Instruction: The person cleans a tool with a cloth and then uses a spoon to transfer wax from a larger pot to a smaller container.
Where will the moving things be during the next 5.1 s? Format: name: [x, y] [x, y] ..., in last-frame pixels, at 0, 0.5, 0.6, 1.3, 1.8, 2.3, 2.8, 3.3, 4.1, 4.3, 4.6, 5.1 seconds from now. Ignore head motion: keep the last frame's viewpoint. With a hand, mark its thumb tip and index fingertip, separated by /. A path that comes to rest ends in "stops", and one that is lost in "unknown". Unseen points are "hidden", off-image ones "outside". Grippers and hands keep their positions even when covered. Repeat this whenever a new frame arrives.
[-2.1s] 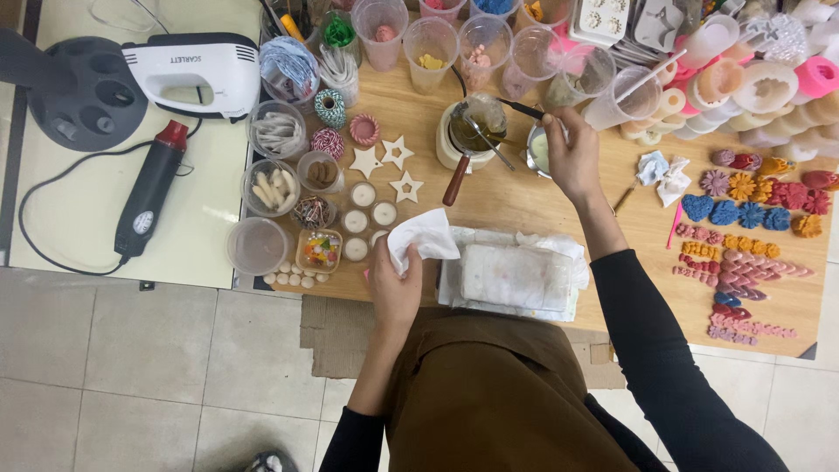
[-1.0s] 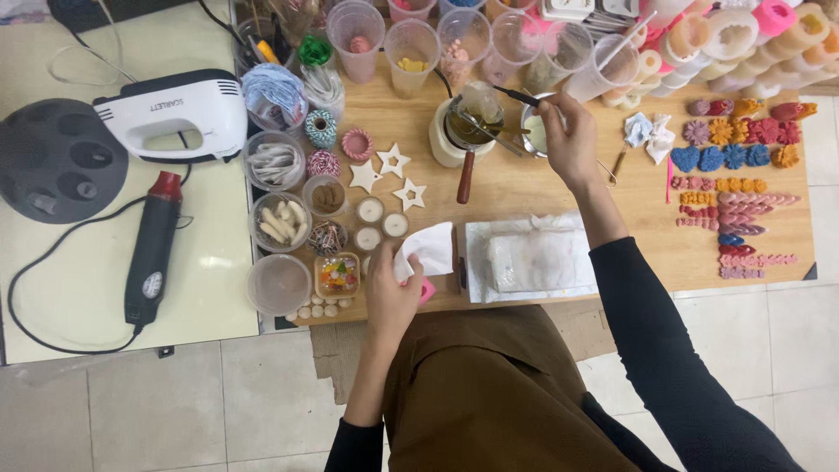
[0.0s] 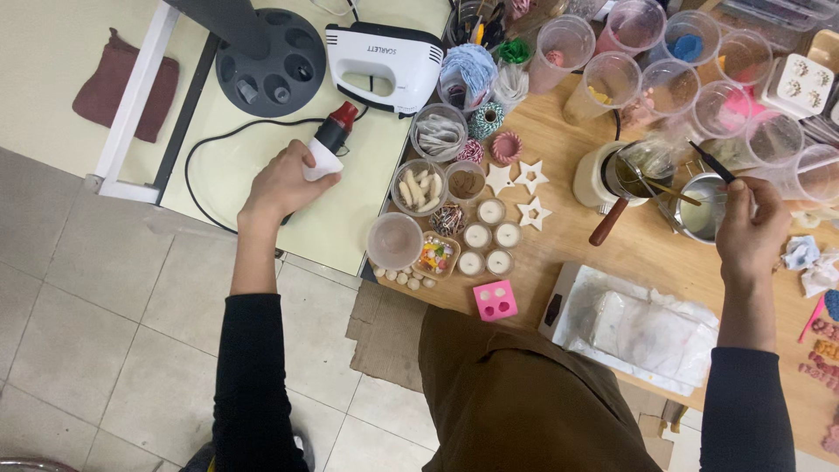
white paper tissue: [323, 161] [316, 165] [311, 167] [308, 171] [306, 171] [306, 172] [300, 170] [308, 160] [308, 164] [325, 184] [449, 231] [619, 242]
black heat gun with red nozzle: [309, 163] [313, 166] [309, 167] [306, 168] [305, 170] [305, 171] [300, 169] [307, 164] [313, 167] [330, 187] [450, 239] [617, 249]
black tweezers: [713, 164] [720, 182] [730, 181] [710, 170] [693, 166] [680, 165] [687, 170] [703, 174] [715, 171] [703, 170] [696, 170] [699, 179]
clear plastic scrap: [665, 147] [666, 153] [666, 150] [657, 156] [646, 155] [639, 157] [649, 161] [664, 162] [671, 156] [661, 158] [658, 156] [670, 167]
left hand: [335, 173]/[305, 168] [318, 177]/[303, 162] [313, 177]/[297, 163] [309, 180]/[295, 170] [306, 184]/[295, 172] [309, 182]/[295, 171] [308, 183]/[283, 166] [321, 172]/[305, 169] [305, 175]/[288, 138] [323, 191]/[304, 183] [435, 290]/[443, 201] [591, 291]/[627, 209]
right hand: [739, 187]/[728, 192] [745, 203]/[744, 203] [754, 201]/[756, 198] [735, 189]/[737, 189] [718, 182]/[716, 181] [701, 180]/[693, 183] [707, 182]/[695, 189] [722, 188]/[707, 194] [734, 188]/[721, 193] [722, 187]/[709, 192] [716, 185]/[702, 192] [722, 196]/[715, 196]

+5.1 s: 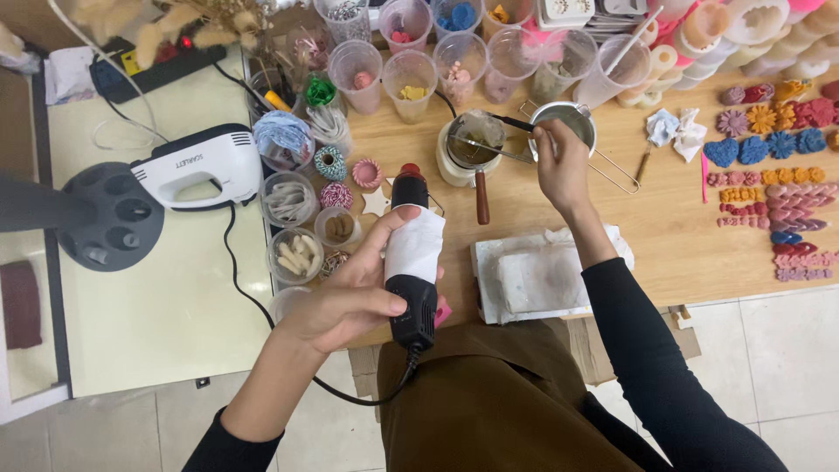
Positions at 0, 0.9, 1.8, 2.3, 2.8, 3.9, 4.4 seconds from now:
white paper tissue: [414, 246] [413, 237] [401, 243] [398, 244] [394, 247] [460, 215] [449, 214]
black heat gun with red nozzle: [412, 256] [411, 247] [399, 252] [396, 254] [392, 257] [457, 210] [445, 211]
black tweezers: [515, 123] [506, 110] [496, 104] [475, 108] [495, 105] [500, 113] [505, 112]
clear plastic scrap: [478, 130] [472, 121] [460, 125] [460, 125] [465, 125] stops
left hand: [398, 311]/[418, 208] [395, 289]/[419, 208] [382, 294]/[411, 217] [381, 295]/[407, 219] [373, 298]/[401, 222] [475, 258]/[464, 194] [468, 254]/[444, 197]
right hand: [539, 129]/[537, 131] [528, 118]/[531, 115] [519, 110]/[528, 109] [499, 110]/[499, 104] [518, 107]/[523, 108] [521, 123]/[525, 119] [527, 121]/[528, 116]

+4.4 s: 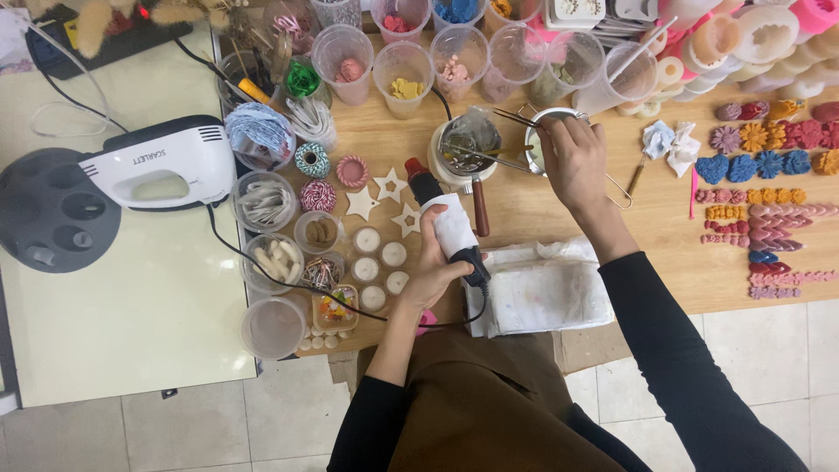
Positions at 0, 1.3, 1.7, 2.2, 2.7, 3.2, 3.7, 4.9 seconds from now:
white paper tissue: [451, 226] [453, 218] [452, 219] [448, 219] [437, 247] [461, 232] [436, 187] [460, 173]
black heat gun with red nozzle: [447, 222] [449, 216] [448, 216] [444, 218] [437, 251] [462, 242] [436, 202] [442, 182]
black tweezers: [516, 118] [505, 115] [497, 114] [514, 128] [522, 120] [523, 131] [517, 138] [513, 139]
clear plastic scrap: [473, 130] [473, 130] [473, 130] [479, 136] [484, 134] [491, 142] [492, 149] [495, 152]
left hand: [469, 269]/[446, 206] [472, 257]/[448, 199] [473, 257]/[449, 198] [468, 257]/[445, 199] [447, 297]/[436, 212] [432, 251]/[455, 195] [411, 183]/[438, 156] [419, 160]/[451, 138]
right hand: [541, 129]/[542, 125] [529, 130]/[529, 116] [517, 121]/[519, 116] [536, 131]/[535, 131] [544, 122]/[544, 120] [545, 133]/[546, 133] [536, 140]/[536, 140] [534, 146]/[534, 145]

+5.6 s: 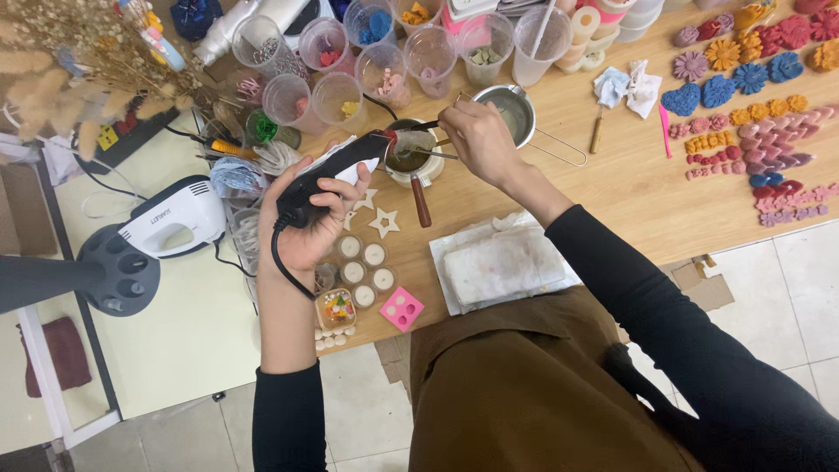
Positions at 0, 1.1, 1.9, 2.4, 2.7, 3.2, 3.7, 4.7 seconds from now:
white paper tissue: [349, 165] [350, 173] [349, 187] [352, 187] [353, 188] [357, 190] [358, 193] [369, 200]
black heat gun with red nozzle: [333, 176] [333, 183] [343, 195] [346, 195] [348, 196] [353, 195] [356, 195] [360, 197]
left hand: [303, 160]/[335, 139] [301, 170]/[333, 145] [315, 186]/[359, 174] [320, 185]/[347, 172] [321, 185]/[366, 178] [327, 189]/[368, 178] [329, 189]/[373, 182] [335, 193]/[375, 183]

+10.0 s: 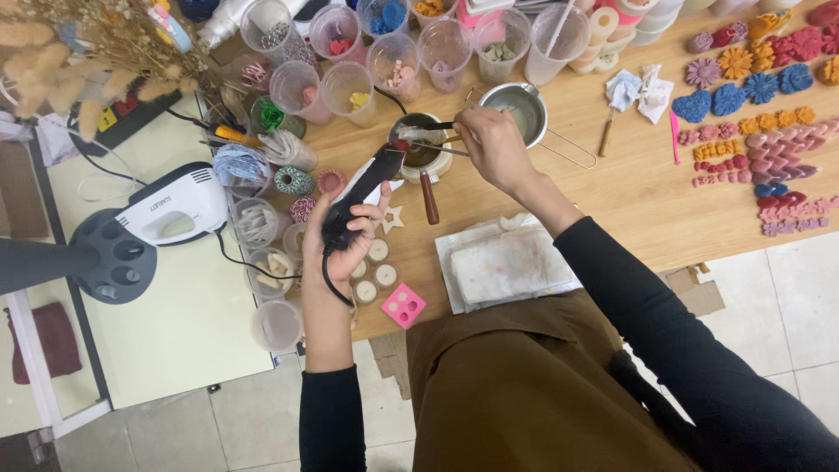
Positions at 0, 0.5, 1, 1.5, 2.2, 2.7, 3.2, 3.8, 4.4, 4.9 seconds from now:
white paper tissue: [375, 194] [380, 204] [380, 205] [382, 203] [391, 198] [393, 195] [395, 191] [391, 188] [382, 186] [384, 184]
black heat gun with red nozzle: [363, 194] [368, 201] [371, 204] [382, 206] [392, 207] [395, 204] [398, 199] [394, 195] stops
black tweezers: [438, 126] [441, 127] [441, 127] [443, 129] [449, 123] [458, 121] [463, 124] [469, 127] [457, 123] [466, 130]
left hand: [336, 189]/[375, 177] [341, 196]/[382, 184] [343, 198]/[382, 184] [359, 201]/[399, 187] [369, 198]/[406, 187] [375, 195]/[411, 184] [380, 192]/[414, 183] [374, 190]/[409, 178] stops
right hand: [458, 129]/[460, 127] [461, 129]/[461, 127] [461, 130]/[461, 128] [461, 130]/[463, 130] [470, 122]/[470, 124] [477, 121]/[477, 124] [481, 122]/[479, 138] [488, 129]/[483, 142] [476, 128]/[472, 140] [484, 135]/[477, 147]

